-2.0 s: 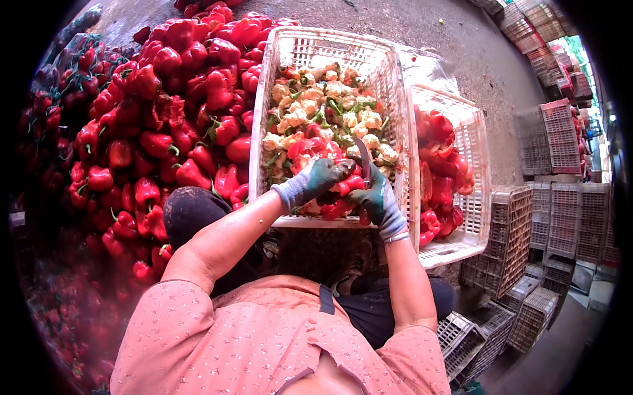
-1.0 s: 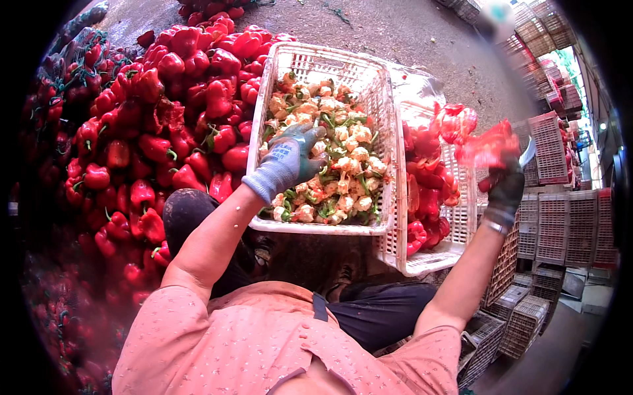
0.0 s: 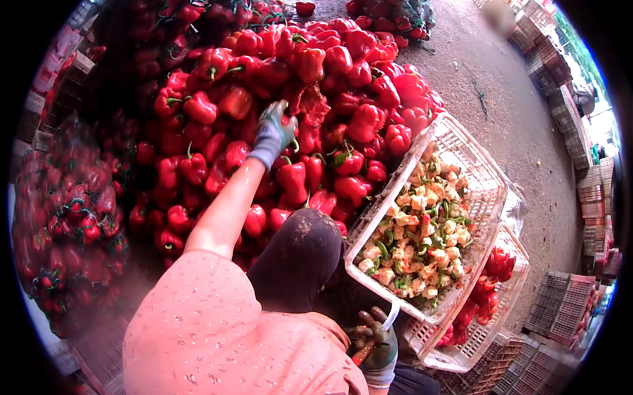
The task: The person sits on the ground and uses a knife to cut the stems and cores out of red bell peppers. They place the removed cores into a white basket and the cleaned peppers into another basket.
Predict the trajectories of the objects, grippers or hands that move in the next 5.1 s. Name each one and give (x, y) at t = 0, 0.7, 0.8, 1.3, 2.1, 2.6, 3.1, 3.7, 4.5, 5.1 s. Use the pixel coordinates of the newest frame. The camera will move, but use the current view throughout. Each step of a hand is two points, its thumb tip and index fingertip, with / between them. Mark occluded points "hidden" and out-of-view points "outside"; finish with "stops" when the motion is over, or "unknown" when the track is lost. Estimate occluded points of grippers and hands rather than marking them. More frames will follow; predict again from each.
curved knife: (388, 320) (402, 311) (404, 307) (466, 238) (482, 268) (434, 240) (514, 297) (513, 260) (493, 292) (472, 319)
broken red bell pepper: (311, 107) (307, 106) (311, 104) (438, 211) (423, 268) (413, 259) (489, 285) hidden hidden hidden
left hand: (294, 119)/(283, 101) (291, 105)/(290, 96) (298, 103)/(298, 94) (445, 193)/(449, 181) (435, 271)/(445, 262) (448, 222)/(445, 204) (442, 239)/(447, 226) (437, 251)/(461, 243) (438, 259)/(455, 255) (429, 256)/(448, 251)
right hand: (379, 324)/(377, 311) (388, 316)/(391, 303) (391, 311)/(391, 299) (433, 240)/(454, 228) (463, 272)/(464, 265) (424, 261)/(430, 249) (509, 292)/(519, 288) (505, 268)/(507, 267) (477, 301)/(488, 296) (484, 299)/(480, 301)

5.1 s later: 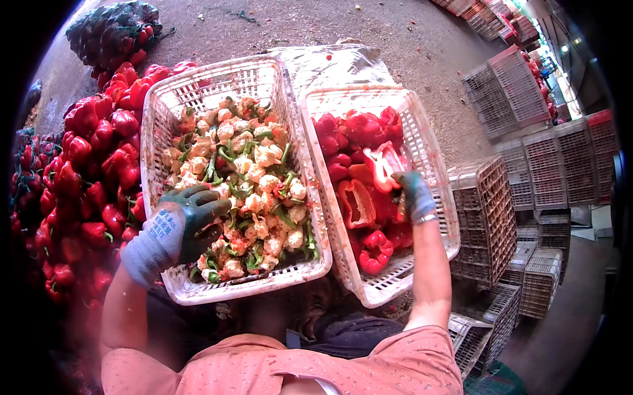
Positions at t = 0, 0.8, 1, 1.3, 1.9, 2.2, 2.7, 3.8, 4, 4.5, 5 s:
curved knife: (403, 202) (404, 165) (404, 151) (295, 298) (189, 283) (67, 262) (179, 253) (260, 206) (265, 207) (276, 211) (275, 209)
blocky red bell pepper: (119, 267) (119, 267) (119, 267) (124, 270) (100, 262) (50, 264) (60, 240) (211, 246) (213, 247) (225, 244) (231, 242)
left hand: (215, 231)/(229, 204) (70, 219)/(63, 195) (100, 285)/(91, 280) (138, 263)/(119, 255) (123, 249)/(104, 240) (80, 262)/(47, 226) (59, 228)/(52, 188) (222, 263)/(218, 209) (236, 248)/(207, 206) (212, 231)/(209, 199) (217, 221)/(226, 226)
right hand: (395, 172)/(392, 178) (379, 163)/(376, 146) (386, 163)/(375, 161) (283, 305)/(280, 295) (196, 307)/(199, 296) (80, 290)/(84, 277) (189, 271)/(190, 262) (241, 262)/(246, 203) (220, 264)/(244, 208) (250, 251)/(261, 192) (236, 247)/(253, 203)

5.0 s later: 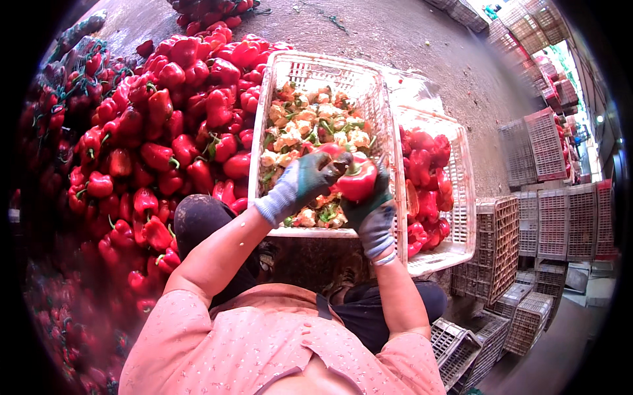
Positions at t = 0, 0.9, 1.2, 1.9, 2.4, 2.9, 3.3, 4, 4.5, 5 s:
curved knife: (383, 168) (372, 223) (363, 237) (462, 142) (390, 235) (463, 184) (369, 237) (270, 192) (227, 135) (348, 161)
blocky red bell pepper: (354, 178) (367, 173) (354, 179) (333, 146) (389, 183) hidden hidden hidden hidden hidden
long red bell pepper: (158, 156) (158, 156) (158, 156) (158, 156) (158, 156) (158, 156) (158, 156) (163, 141) (184, 152) (279, 146)
left hand: (347, 161)/(335, 173) (325, 160)/(305, 128) (340, 190)/(347, 170) (335, 165)/(334, 152) (389, 220)/(381, 175) (256, 167)/(247, 121) (174, 179)/(175, 161) (153, 123)/(160, 112) (180, 111)/(204, 97) (283, 114)/(294, 95)
right hand: (339, 190)/(369, 160) (375, 186)/(378, 172) (365, 200)/(371, 179) (437, 149)/(460, 129) (382, 188)/(382, 177) (461, 172)/(453, 161) (362, 229)/(351, 220) (269, 215)/(267, 204) (228, 163)/(231, 162) (327, 177)/(333, 150)

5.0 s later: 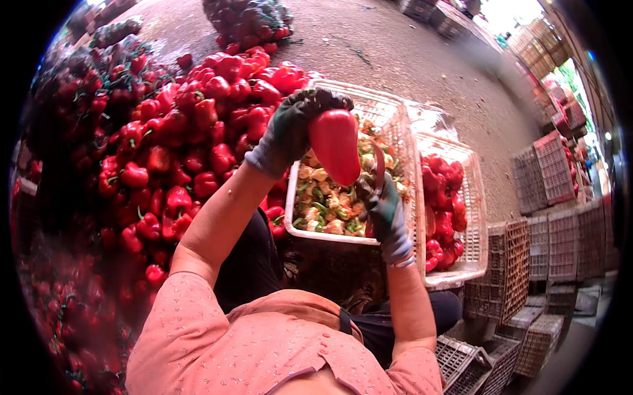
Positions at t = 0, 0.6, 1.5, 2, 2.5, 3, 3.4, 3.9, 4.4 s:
curved knife: (379, 172) (412, 172) (411, 185) (402, 184) (392, 189) (388, 196) (411, 182) (383, 193) (392, 231)
long red bell pepper: (335, 144) (389, 176) (381, 194) (376, 196) (377, 200) (369, 207) (383, 187) (374, 193) (379, 192)
left hand: (334, 124)/(344, 110) (387, 195)/(389, 179) (376, 208)/(383, 197) (368, 208)/(376, 205) (383, 213)/(381, 182) (366, 212)/(373, 186) (366, 187)/(367, 162) (369, 164)/(370, 176) (377, 174)/(379, 171)
right hand: (361, 184)/(366, 163) (378, 204)/(382, 186) (386, 207)/(386, 177) (385, 210)/(377, 186) (364, 209)/(375, 186) (367, 215)/(367, 190) (383, 195)/(397, 167) (365, 204)/(383, 178) (369, 206)/(384, 173)

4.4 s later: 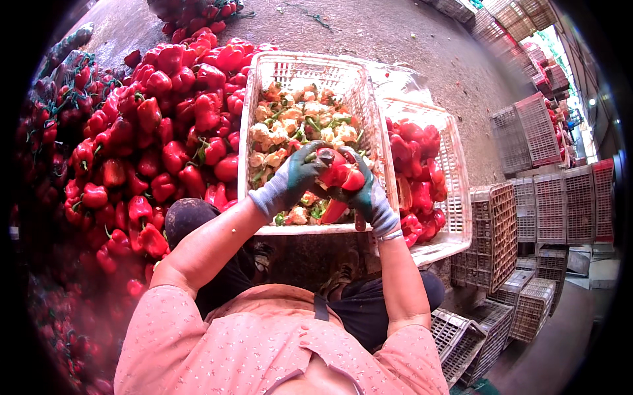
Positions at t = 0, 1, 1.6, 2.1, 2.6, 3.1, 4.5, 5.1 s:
curved knife: (360, 217) hidden (330, 259) (333, 260) (276, 155) (316, 139) (343, 161) (412, 173)
long red bell pepper: (338, 178) (419, 173) hidden hidden hidden hidden hidden hidden
smooth red bell pepper: hidden hidden (181, 246) (191, 246) (152, 181) (276, 147) (327, 189) (327, 203)
left hand: (333, 157)/(337, 151) (276, 109)/(267, 80) (191, 259)/(169, 245) (176, 236)/(178, 231) (136, 189)/(132, 183) (265, 147)/(270, 108) (331, 210)/(329, 177) (323, 226)/(329, 216)
right hand: (330, 192)/(345, 152) (424, 176)/(438, 164) (321, 262)/(314, 253) (318, 267)/(318, 255) (257, 196)/(265, 163) (289, 157)/(285, 144) (312, 223)/(326, 180) (367, 204)/(373, 180)

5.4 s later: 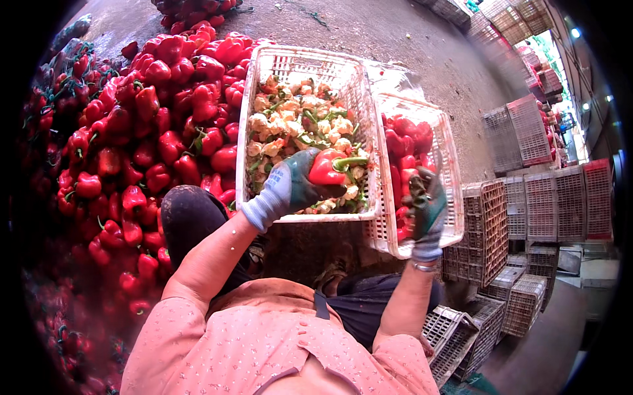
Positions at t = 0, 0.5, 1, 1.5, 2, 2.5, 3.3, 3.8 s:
curved knife: (436, 170) (386, 169) (383, 153) (382, 182) (382, 209) (329, 194) (262, 172) (374, 152)
smooth red bell pepper: (329, 168) (326, 185) (290, 150) (386, 178) hidden hidden hidden hidden
wrinkled red bell pepper: (139, 237) (139, 237) (139, 237) (139, 237) (172, 220) (152, 202) (193, 126) (327, 162)
left hand: (341, 192)/(331, 161) (342, 187)/(336, 182) (288, 130)/(300, 132) (349, 193)/(339, 145) (173, 220)/(157, 214) (153, 199)/(149, 184) (200, 110)/(218, 78) (336, 140)/(332, 116)
right hand: (416, 181)/(415, 172) (359, 176)/(353, 176) (365, 163)/(361, 160) (407, 185)/(413, 170) (362, 216)/(371, 186) (319, 217)/(315, 203) (268, 197)/(265, 193) (342, 162)/(346, 138)

